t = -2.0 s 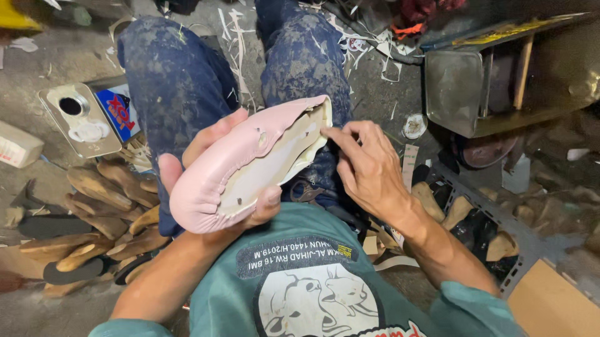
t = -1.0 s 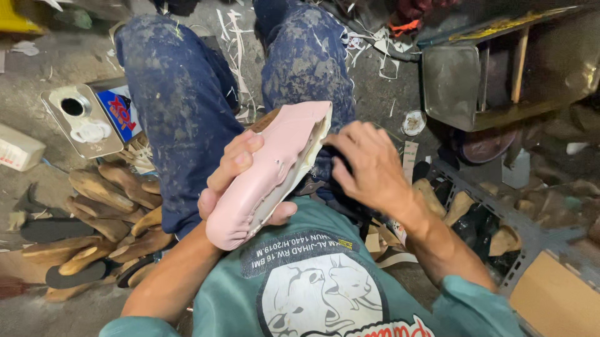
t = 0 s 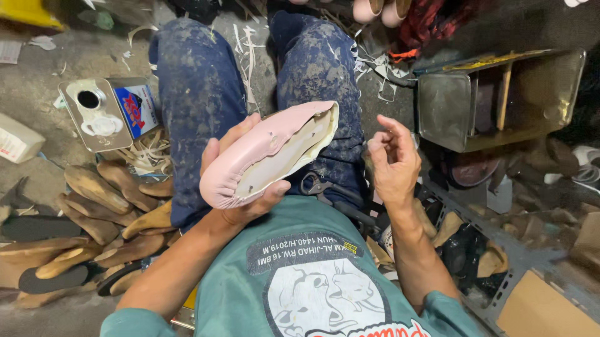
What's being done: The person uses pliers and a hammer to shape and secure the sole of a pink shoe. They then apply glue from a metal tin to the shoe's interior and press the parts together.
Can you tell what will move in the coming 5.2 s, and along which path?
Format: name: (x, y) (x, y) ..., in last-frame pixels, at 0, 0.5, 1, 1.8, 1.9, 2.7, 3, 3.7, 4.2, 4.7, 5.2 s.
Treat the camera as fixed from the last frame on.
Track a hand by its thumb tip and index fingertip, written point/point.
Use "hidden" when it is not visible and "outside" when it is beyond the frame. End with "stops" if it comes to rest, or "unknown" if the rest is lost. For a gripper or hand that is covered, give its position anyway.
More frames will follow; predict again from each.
pink shoe on a wooden last: (270, 154) (252, 155) (252, 155) (252, 155) (252, 155) (252, 155) (252, 155) (252, 155) (252, 155) (259, 153) (278, 146)
metal glue tin with blue label: (108, 110) (108, 110) (90, 102) (63, 127) (64, 119) (87, 112) (80, 115) (87, 86) (115, 109) stops
left hand: (281, 185)/(208, 142) (129, 155)/(103, 142) (122, 126)/(47, 119) (194, 133)/(114, 23) (207, 130)/(134, 15) (178, 144)/(92, 35) (179, 147)/(91, 40) (111, 109)/(2, 81) (143, 131)/(78, 131) (226, 207)/(197, 178) (256, 182)/(220, 160)
right hand: (374, 140)/(382, 119) (356, 105)/(357, 81) (327, 62)/(327, 29) (279, 83)/(253, 64) (283, 84)/(249, 67) (250, 81)/(213, 74) (226, 74)/(202, 78) (433, 25)/outside (393, 107)/(402, 79) (377, 116)/(382, 91) (348, 150)/(347, 125)

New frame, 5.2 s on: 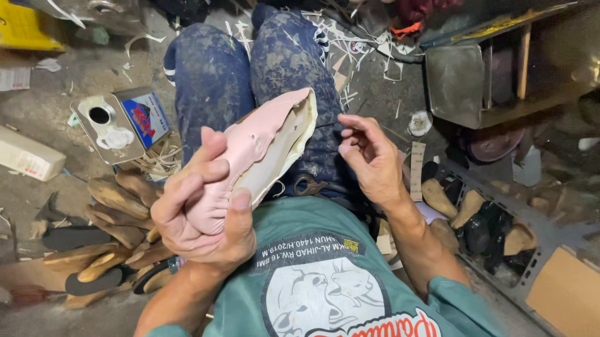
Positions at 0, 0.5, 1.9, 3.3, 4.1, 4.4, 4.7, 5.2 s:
pink shoe on a wooden last: (255, 159) (263, 146) (255, 166) (268, 136) (251, 125) stops
white plastic tin cap: (115, 137) (115, 137) (115, 137) (115, 137) (103, 138) (98, 117) (102, 117) hidden
left hand: (238, 197)/(196, 181) (245, 208)/(214, 207) (240, 223)/(217, 213) (238, 217)/(222, 194) (115, 139)/(93, 140) (112, 121)/(87, 119) (114, 121)/(91, 119) (81, 63)/(41, 48)
right hand: (344, 145)/(340, 118) (330, 140)/(318, 115) (295, 216)/(280, 180) (374, 123)/(387, 82) (353, 116)/(357, 91) (353, 113)/(357, 88) (357, 112)/(361, 91) (361, 109)/(367, 86)

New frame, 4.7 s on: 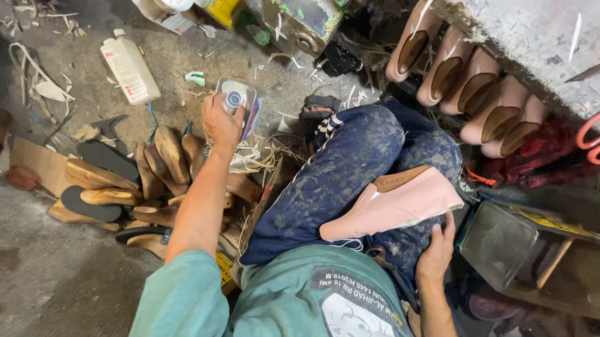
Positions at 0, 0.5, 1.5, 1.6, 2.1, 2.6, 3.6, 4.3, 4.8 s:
pink shoe on a wooden last: (396, 204) (396, 204) (396, 204) (396, 204) (399, 219) (383, 222) stops
left hand: (239, 105)/(225, 94) (261, 60)/(241, 33) (277, 66)/(253, 28) (337, 119)/(338, 78) (434, 200)/(441, 155) (402, 202)/(399, 168) (403, 203)/(398, 177) (400, 207)/(396, 185) (400, 205)/(398, 186)
right hand: (439, 228)/(448, 213) (442, 227)/(454, 212) (558, 266)/(524, 208) (596, 278)/(568, 216) outside/(595, 305) (398, 274)/(403, 237) (398, 263)/(428, 218) outside/(391, 302) outside/(462, 299)

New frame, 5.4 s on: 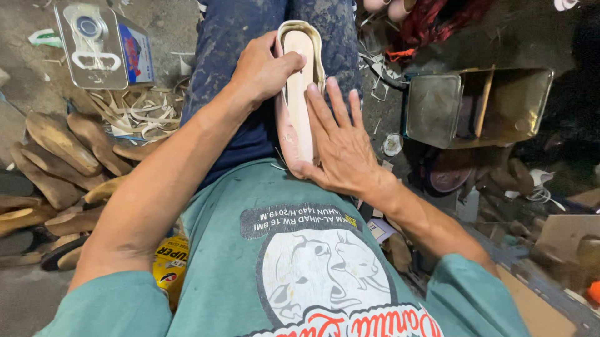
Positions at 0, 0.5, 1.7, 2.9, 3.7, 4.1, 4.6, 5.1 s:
pink shoe on a wooden last: (300, 98) (306, 98) (314, 103) (305, 90) (379, 97) (295, 69) stops
left hand: (299, 62)/(292, 56) (305, 56)/(296, 57) (312, 59)/(310, 43) (303, 42)/(295, 9) (383, 112)/outside (312, 75)/(305, 11) (315, 47)/outside (311, 68)/(318, 39)
right hand: (291, 167)/(305, 99) (275, 143)/(300, 75) (307, 109)/(318, 115) (374, 142)/(376, 119) (361, 117)/(351, 117) (356, 114)/(346, 114) stops

